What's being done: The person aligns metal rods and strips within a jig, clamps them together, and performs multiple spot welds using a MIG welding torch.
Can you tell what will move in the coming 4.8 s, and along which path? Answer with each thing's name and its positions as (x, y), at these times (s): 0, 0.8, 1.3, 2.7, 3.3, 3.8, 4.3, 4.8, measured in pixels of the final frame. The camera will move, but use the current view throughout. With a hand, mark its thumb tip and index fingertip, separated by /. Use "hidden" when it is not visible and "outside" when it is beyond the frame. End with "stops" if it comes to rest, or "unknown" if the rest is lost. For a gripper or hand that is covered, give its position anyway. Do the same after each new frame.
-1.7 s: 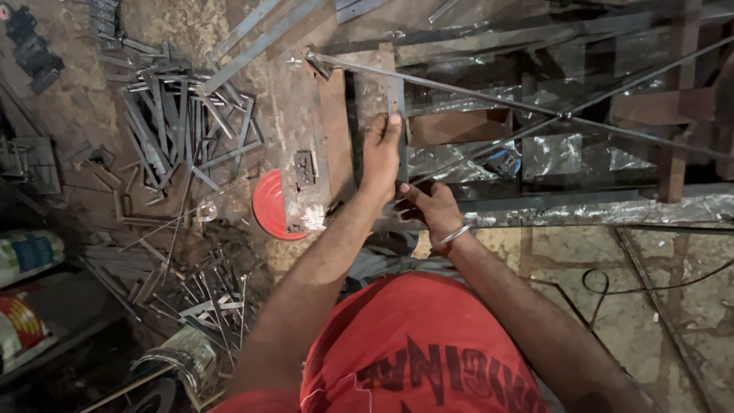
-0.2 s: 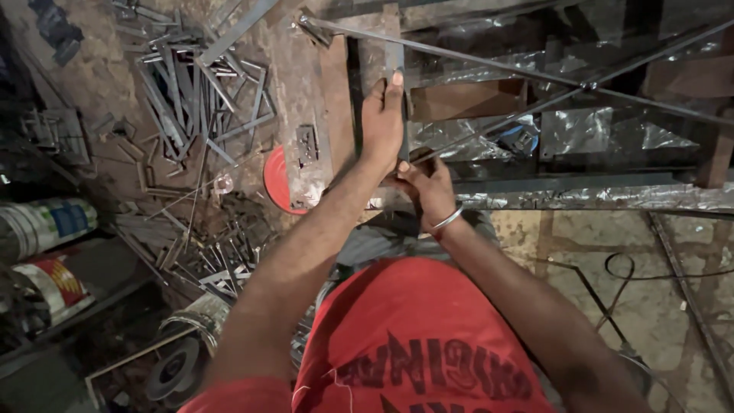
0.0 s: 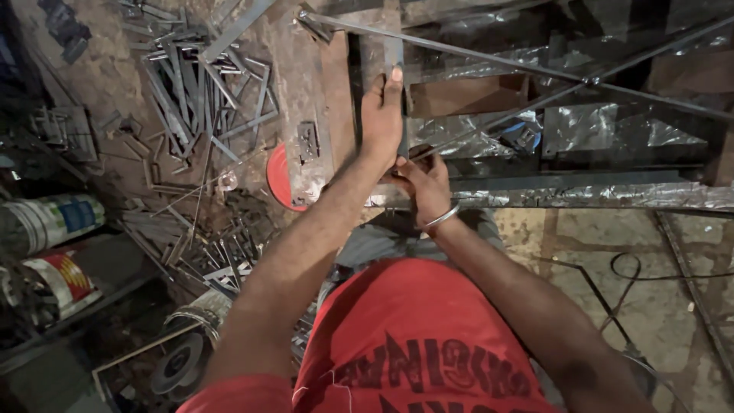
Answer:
flat grey metal strip with holes: (399, 98) (398, 79) (401, 80) (387, 56) (402, 73) (404, 69) (402, 68) (406, 77)
left hand: (395, 73)/(407, 84) (424, 83)/(401, 81) (415, 90)/(400, 83) (390, 60)/(389, 71) (394, 57)/(405, 70) (398, 58)/(409, 74) (398, 55)/(410, 66) (402, 61)/(412, 73)
right hand: (401, 161)/(406, 151) (431, 181)/(425, 177) (433, 165)/(428, 162) (437, 103)/(429, 86) (430, 90)/(422, 84) (431, 95)/(424, 87) (410, 31)/(414, 17) (411, 34)/(413, 23)

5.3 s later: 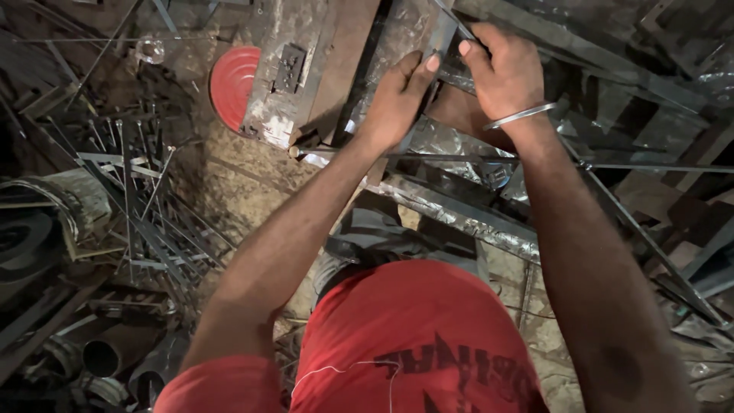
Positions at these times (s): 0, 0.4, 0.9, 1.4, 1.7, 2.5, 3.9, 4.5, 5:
flat grey metal strip with holes: (427, 83) (428, 79) (430, 77) (434, 71) (433, 72) (437, 72) (444, 58) (440, 63) (442, 64)
left hand: (436, 59)/(433, 73) (437, 57)/(440, 67) (436, 58)/(439, 74) (439, 56)/(441, 69) (441, 59)/(441, 72) (449, 86)/(428, 76) stops
right hand: (463, 43)/(469, 33) (461, 40)/(467, 30) (464, 38)/(471, 24) (469, 26)/(472, 12) (459, 16)/(461, 36) (459, 16)/(464, 38) (465, 14)/(463, 33) (459, 18)/(457, 20) (454, 17)/(458, 14)

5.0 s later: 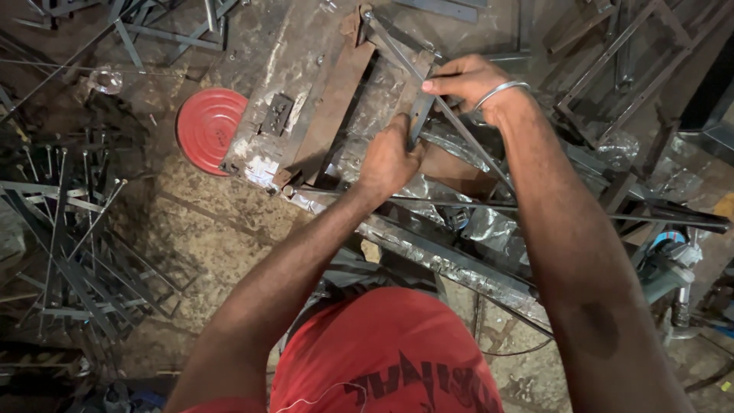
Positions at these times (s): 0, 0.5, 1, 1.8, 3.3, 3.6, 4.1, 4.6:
flat grey metal strip with holes: (416, 124) (418, 123) (418, 122) (419, 124) hidden (413, 162) (400, 166) (399, 157)
left hand: (423, 146)/(407, 125) (421, 145)/(407, 133) (421, 146)/(409, 130) (421, 147)/(407, 136) (433, 169)/(420, 151) (422, 189)/(405, 181) (409, 185)/(389, 177) (403, 177)/(389, 165)
right hand: (426, 88)/(429, 85) (427, 88)/(428, 85) (426, 86)/(430, 88) (428, 93)/(430, 96) (625, 373)/(625, 375) (556, 304)/(555, 301) unknown

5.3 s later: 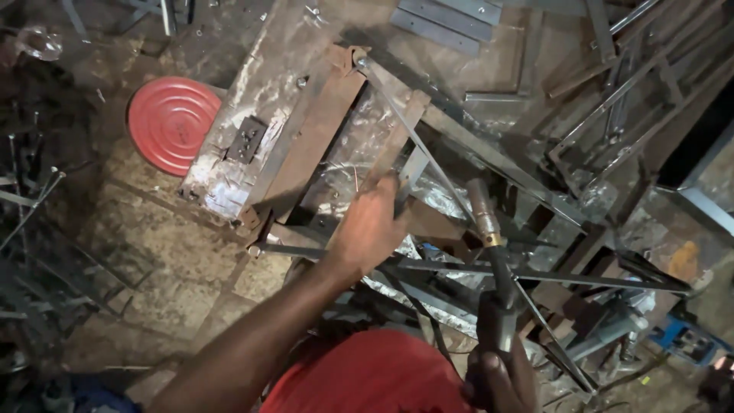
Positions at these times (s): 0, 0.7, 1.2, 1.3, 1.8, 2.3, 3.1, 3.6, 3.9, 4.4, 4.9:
MIG welding torch: (500, 293) (480, 275) (571, 226) (567, 221) (514, 191) (520, 155) stops
left hand: (407, 210)/(393, 193) (409, 215)/(394, 196) (410, 220)/(396, 193) (410, 222)/(397, 196) (408, 223)/(395, 199) (412, 227)/(396, 208) stops
right hand: (493, 353)/(486, 334) (487, 341)/(477, 329) (552, 272)/(541, 263) (539, 251)/(560, 233) (504, 209)/(541, 177) (427, 165)/(433, 156) (424, 167)/(426, 162) (427, 168)/(425, 159) (429, 170)/(426, 159) stops

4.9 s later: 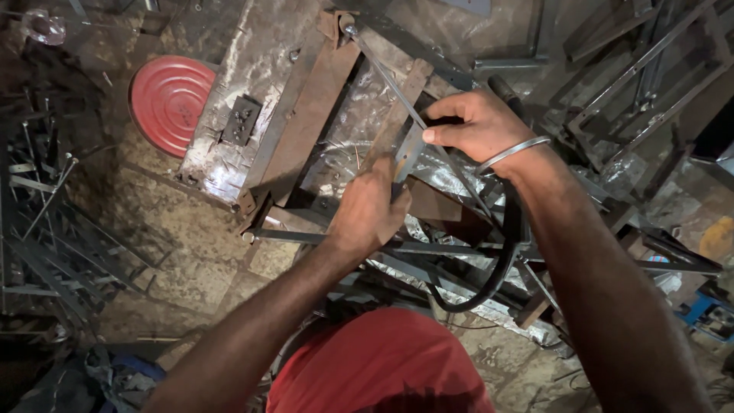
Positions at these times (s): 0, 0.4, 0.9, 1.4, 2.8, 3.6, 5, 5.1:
right hand: (426, 139)/(421, 125) (423, 139)/(421, 122) (421, 137)/(417, 126) (421, 138)/(418, 124) (445, 116)/(448, 105) (420, 138)/(428, 126) (413, 128)/(422, 134) (413, 129)/(422, 132)

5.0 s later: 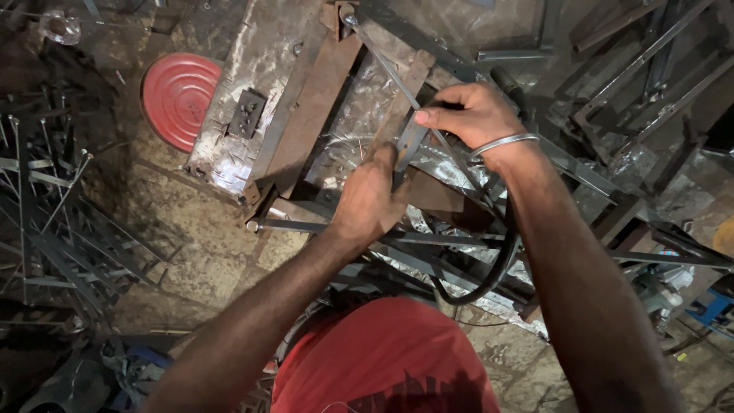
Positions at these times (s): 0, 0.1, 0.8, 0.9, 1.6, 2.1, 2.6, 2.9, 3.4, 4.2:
MIG welding torch: (525, 118) (525, 118) (525, 118) (525, 118) (525, 118) (525, 118) (525, 118) (518, 158) (524, 162) (472, 247)
right hand: (416, 118)/(426, 124) (416, 119)/(426, 122) (421, 124)/(424, 125) (417, 124)/(423, 126) (421, 122)/(424, 122) (424, 120)/(426, 122) (442, 101)/(453, 103) (506, 137)/(547, 111) (525, 167)/(515, 171) (477, 290)/(477, 271)

